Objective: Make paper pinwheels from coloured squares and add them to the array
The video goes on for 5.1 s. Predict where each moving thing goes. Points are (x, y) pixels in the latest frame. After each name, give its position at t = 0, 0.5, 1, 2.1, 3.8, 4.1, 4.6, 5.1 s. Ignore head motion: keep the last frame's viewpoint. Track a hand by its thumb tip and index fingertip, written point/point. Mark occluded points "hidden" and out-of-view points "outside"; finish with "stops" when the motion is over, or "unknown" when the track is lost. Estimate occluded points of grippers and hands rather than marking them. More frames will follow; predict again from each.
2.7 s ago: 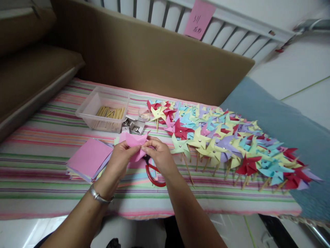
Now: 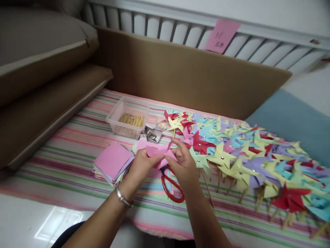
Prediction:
pink paper pinwheel: (160, 153) (152, 148) (123, 154) (108, 138) (77, 122) (87, 125) (157, 161) (174, 163)
thin wooden stick: hidden hidden hidden hidden hidden (134, 102) (171, 154) (183, 156)
left hand: (166, 154)/(164, 155) (150, 147)/(151, 148) (124, 152)/(124, 152) (111, 136)/(108, 137) (82, 121)/(75, 120) (90, 123)/(86, 123) (158, 160)/(152, 165) (173, 159)/(174, 159)
right hand: (167, 156)/(171, 139) (171, 137)/(173, 129) (130, 119)/(130, 118) (130, 109)/(131, 108) (127, 122)/(127, 123) (130, 97)/(125, 90) (170, 153)/(170, 154) (180, 154)/(178, 155)

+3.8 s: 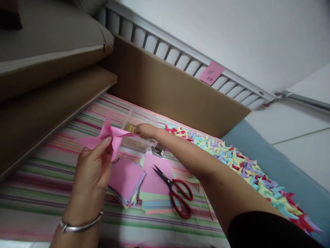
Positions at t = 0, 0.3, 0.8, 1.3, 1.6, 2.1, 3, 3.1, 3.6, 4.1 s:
pink paper pinwheel: (108, 138) (122, 143) (181, 181) (194, 182) (194, 182) (191, 182) stops
thin wooden stick: hidden (162, 122) (189, 173) (199, 175) (198, 177) (195, 177) stops
left hand: (113, 137)/(107, 136) (126, 142)/(121, 141) (185, 181)/(179, 186) (193, 179)/(194, 179) (193, 178)/(194, 177) (190, 179)/(191, 177) stops
right hand: (137, 134)/(135, 135) (160, 117)/(154, 109) (189, 172)/(187, 173) (196, 173)/(195, 174) (195, 175)/(193, 175) (193, 177)/(192, 177) (192, 177)/(193, 178) (192, 177)/(193, 178) (190, 179)/(193, 178) (189, 180)/(194, 178)

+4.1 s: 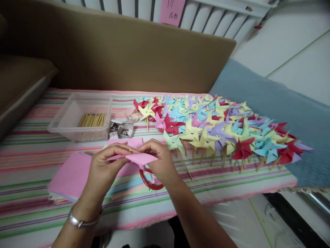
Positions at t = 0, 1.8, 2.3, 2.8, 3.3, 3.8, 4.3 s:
pink paper pinwheel: (135, 158) (104, 145) (136, 114) (149, 112) stops
thin wooden stick: (139, 151) (132, 151) (143, 133) (150, 129) (149, 129) (148, 125) (150, 124)
left hand: (132, 156)/(131, 155) (104, 143)/(99, 142) (106, 140)/(96, 128) (103, 143)/(100, 133) (103, 144)/(100, 134) (89, 144)/(90, 135) (83, 146)/(85, 136)
right hand: (137, 156)/(137, 153) (137, 154)/(136, 157) (144, 144)/(142, 145) (148, 138)/(147, 136) (148, 137)/(149, 135) (145, 130)/(149, 130) (145, 130)/(148, 129)

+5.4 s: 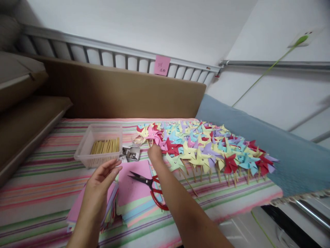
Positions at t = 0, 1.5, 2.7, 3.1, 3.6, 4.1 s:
thin wooden stick: (153, 143) (152, 150) stops
pink paper square with slits: (89, 200) (89, 200) (80, 212) (109, 178) (144, 167) (147, 163)
left hand: (121, 167)/(116, 160) (94, 166)/(90, 160) (39, 191)/(33, 187) (67, 180)/(64, 176) (129, 164)/(137, 162) (140, 166)/(138, 161)
right hand: (148, 149)/(151, 147) (153, 159)/(153, 157) (107, 199)/(99, 204) (128, 168)/(125, 168) (153, 168)/(146, 167) (158, 159)/(155, 154)

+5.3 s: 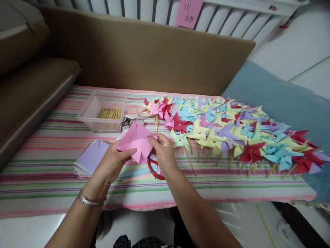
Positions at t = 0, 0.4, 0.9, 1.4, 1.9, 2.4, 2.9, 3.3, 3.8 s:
pink paper square with slits: (137, 141) (134, 142) (104, 135) (99, 127) (98, 123) (98, 121) (100, 122) stops
red-handled scissors: (152, 163) (152, 163) (148, 157) (150, 156) (151, 161) (142, 169) (140, 167) stops
left hand: (138, 148)/(136, 139) (134, 144)/(133, 139) (112, 137)/(109, 133) (108, 129)/(106, 127) (107, 126)/(106, 125) (109, 125)/(106, 123) (113, 126)/(110, 125) (114, 125)/(112, 126) (115, 126)/(113, 126)
right hand: (149, 137)/(148, 137) (146, 139)/(145, 135) (156, 160)/(151, 150) (157, 161)/(152, 146) (145, 165)/(142, 156) (132, 172)/(134, 169) (131, 169)/(133, 168) stops

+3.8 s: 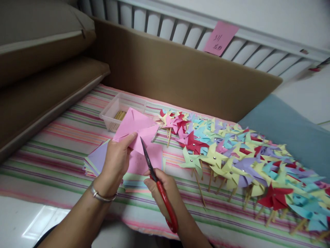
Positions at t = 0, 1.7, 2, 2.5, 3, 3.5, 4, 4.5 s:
pink paper square with slits: (136, 130) (155, 158) (158, 152) (152, 149) (149, 148) (136, 137) (135, 138) (135, 141)
red-handled scissors: (155, 179) (179, 162) (182, 162) (178, 161) (181, 162) (164, 182) stops
right hand: (143, 179)/(144, 178) (165, 164)/(168, 155) (169, 162)/(172, 154) (167, 160)/(169, 152) (172, 159)/(170, 154) (154, 186)/(153, 181) (153, 185)/(153, 182) (152, 186)/(153, 184)

